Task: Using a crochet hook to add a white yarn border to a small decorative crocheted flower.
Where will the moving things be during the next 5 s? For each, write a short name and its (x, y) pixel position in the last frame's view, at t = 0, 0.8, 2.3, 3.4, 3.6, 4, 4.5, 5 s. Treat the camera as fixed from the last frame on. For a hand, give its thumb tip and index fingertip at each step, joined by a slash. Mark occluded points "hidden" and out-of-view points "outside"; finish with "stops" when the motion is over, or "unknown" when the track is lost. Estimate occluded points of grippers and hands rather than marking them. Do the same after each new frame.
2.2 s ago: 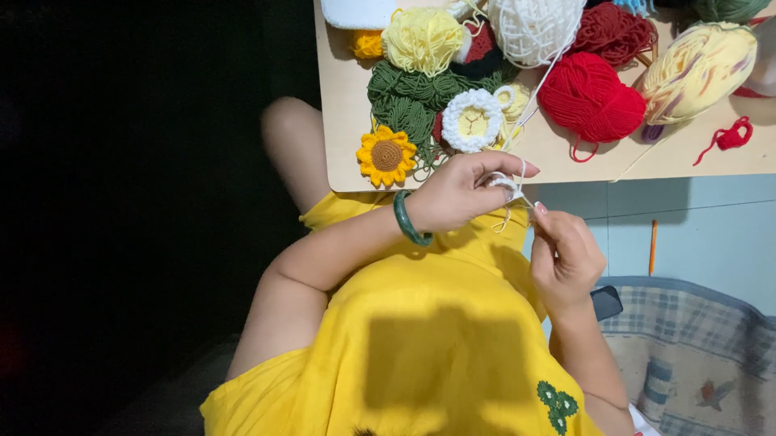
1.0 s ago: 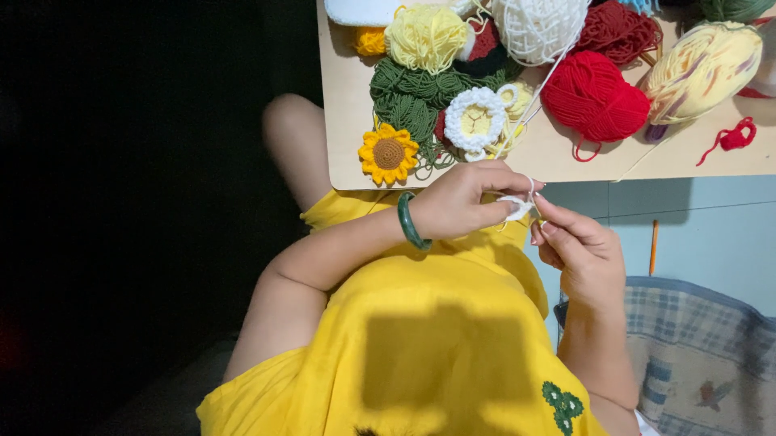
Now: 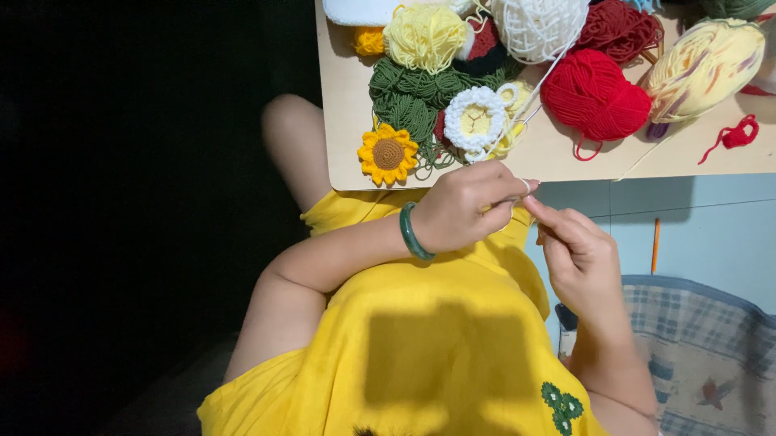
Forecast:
crochet hook with yellow handle: (532, 211) (531, 203) (534, 211) (530, 213) (537, 208) (536, 204) (535, 204) (544, 222)
small white crocheted piece: (512, 203) (511, 184) (514, 196) (512, 199) (524, 196) (517, 187) (506, 186) (516, 197)
left hand: (509, 198)/(527, 193) (510, 181)/(525, 164) (515, 196)/(529, 177) (516, 200)/(541, 175) (520, 191)/(545, 175) (515, 194)/(528, 161) (509, 188)/(525, 164) (513, 197)/(534, 185)
right hand: (553, 228)/(528, 201) (541, 214)/(530, 183) (541, 218)/(532, 184) (535, 219)/(532, 188) (541, 214)/(541, 186) (537, 208)/(540, 192) (541, 213)/(537, 205) (548, 224)/(543, 199)

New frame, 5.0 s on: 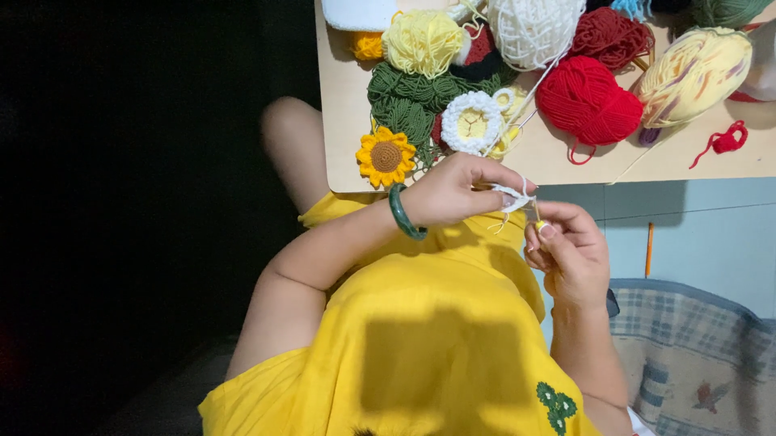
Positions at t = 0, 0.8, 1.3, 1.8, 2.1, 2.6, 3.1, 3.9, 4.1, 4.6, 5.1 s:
crochet hook with yellow handle: (540, 224) (536, 215) (534, 210) (541, 208) (546, 207) (553, 205) (534, 210) (529, 208) (530, 210) hidden hidden
small white crocheted piece: (513, 199) (521, 228) (511, 196) (553, 195) (579, 195) (524, 202) (504, 203) (505, 206) (502, 203) (492, 205) (487, 201)
white yarn ball: (535, 29) (528, 28) (531, 37) (522, 17) (516, 4) stops
left hand: (510, 199)/(530, 187) (520, 253)/(545, 205) (493, 196)/(520, 160) (623, 36)/(668, 31) (491, 149)/(511, 127) (498, 208)/(493, 208) (498, 217)/(460, 196) (503, 208)/(520, 168) (503, 208)/(520, 166) (496, 203)/(513, 171) (491, 196)/(510, 177)
right hand: (544, 226)/(539, 201) (556, 254)/(544, 233) (541, 224)/(536, 195) (766, 265)/outside (614, 219)/(614, 182) (560, 215)/(552, 187) (544, 218)/(533, 196) (534, 215)/(525, 189) (535, 215)/(527, 191) (543, 227)/(517, 207) (540, 225)/(510, 200)

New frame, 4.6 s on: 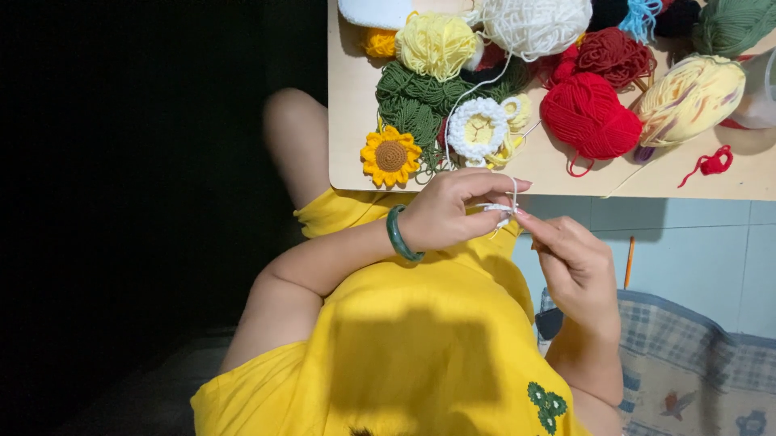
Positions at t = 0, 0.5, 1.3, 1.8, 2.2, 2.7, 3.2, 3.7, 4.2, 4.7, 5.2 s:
small white crocheted piece: (500, 213) (495, 210) (500, 193) (507, 194) (506, 194) (505, 196) (501, 199) (499, 196) (498, 194) (491, 193) (507, 207)
left hand: (503, 212)/(523, 182) (500, 205)/(520, 188) (502, 191)/(519, 166) (510, 192)/(529, 171) (505, 188)/(525, 169) (505, 196)/(514, 156) (498, 197)/(510, 170) (505, 196)/(531, 188) (502, 196)/(518, 155) (492, 196)/(519, 171) (508, 206)/(532, 174)
right hand: (545, 238)/(522, 217) (542, 236)/(516, 210) (529, 221)/(518, 197) (525, 223)/(525, 194) (520, 218)/(523, 185) (522, 213)/(523, 190) (529, 227)/(517, 198) (525, 218)/(521, 192) (527, 214)/(530, 196) (531, 224)/(520, 216) (530, 229)/(527, 196)

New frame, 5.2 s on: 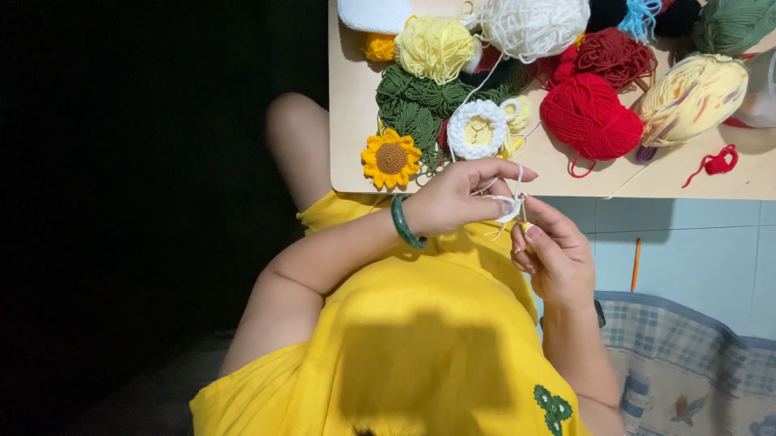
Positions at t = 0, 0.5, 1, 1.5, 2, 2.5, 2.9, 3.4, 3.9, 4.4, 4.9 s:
crochet hook with yellow handle: (526, 225) (529, 221) hidden hidden hidden (519, 211) stops
left hand: (508, 208)/(531, 175) (505, 209)/(527, 173) (504, 209)/(521, 184) (505, 202)/(524, 183) (511, 190)/(531, 175) (508, 191)/(523, 158) (507, 192)/(524, 162) (506, 196)/(525, 162) (507, 202)/(521, 167) (504, 195)/(532, 184) (509, 197)/(523, 164)
right hand: (531, 230)/(527, 197) (534, 228)/(531, 198) (546, 234)/(524, 213) (544, 236)/(520, 213) (533, 218)/(518, 193) (533, 219)/(522, 196) (526, 222)/(520, 194) (530, 226)/(521, 196) (535, 229)/(523, 205) (530, 232)/(516, 210) (520, 225)/(520, 198)

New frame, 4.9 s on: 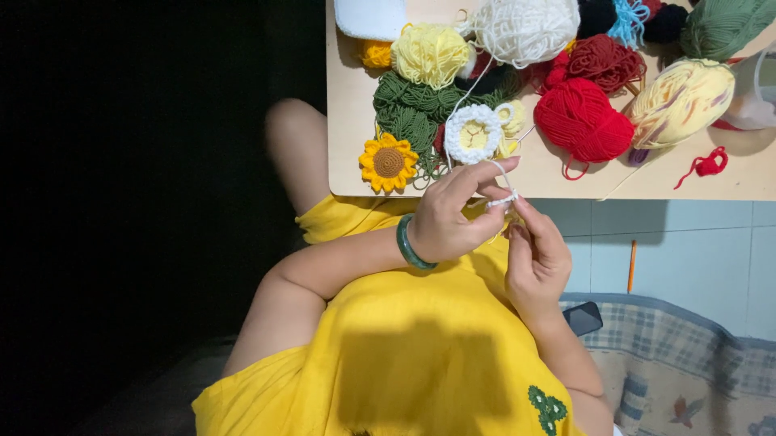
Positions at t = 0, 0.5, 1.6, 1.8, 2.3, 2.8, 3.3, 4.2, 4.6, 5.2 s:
left hand: (504, 198)/(516, 166) (501, 192)/(522, 179) (500, 192)/(517, 155) (500, 200)/(518, 164) (505, 206)/(527, 172) (510, 202)/(525, 162) (502, 201)/(522, 167) (504, 210)/(529, 175) (505, 214)/(526, 178) (500, 210)/(517, 183)
right hand: (515, 227)/(515, 200) (520, 221)/(523, 196) (533, 225)/(514, 196) (528, 225)/(525, 188) (526, 227)/(522, 195) (524, 213)/(535, 193) (535, 222)/(527, 210) (527, 230)/(527, 197) (531, 228)/(529, 201) (544, 236)/(518, 216)

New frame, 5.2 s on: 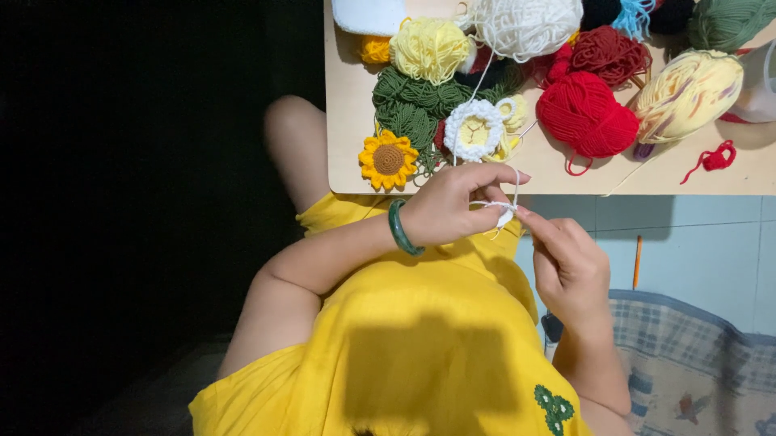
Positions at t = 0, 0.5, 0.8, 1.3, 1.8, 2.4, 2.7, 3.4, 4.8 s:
small white crocheted piece: (503, 213) (510, 201) (514, 192) (510, 194) (512, 202) (512, 208) (507, 203) (505, 201) (498, 209)
left hand: (501, 208)/(519, 181) (505, 202)/(530, 191) (509, 187)/(525, 179) (510, 188)/(522, 175) (511, 202)/(521, 156) (507, 206)/(525, 169) (513, 198)/(534, 169) (504, 199)/(527, 155) (499, 206)/(522, 185)
right hand: (546, 234)/(520, 214) (538, 237)/(519, 217) (527, 220)/(521, 196) (523, 218)/(523, 196) (527, 216)/(533, 202) (538, 231)/(532, 197) (529, 225)/(523, 188) (529, 217)/(529, 204) (546, 241)/(520, 217)

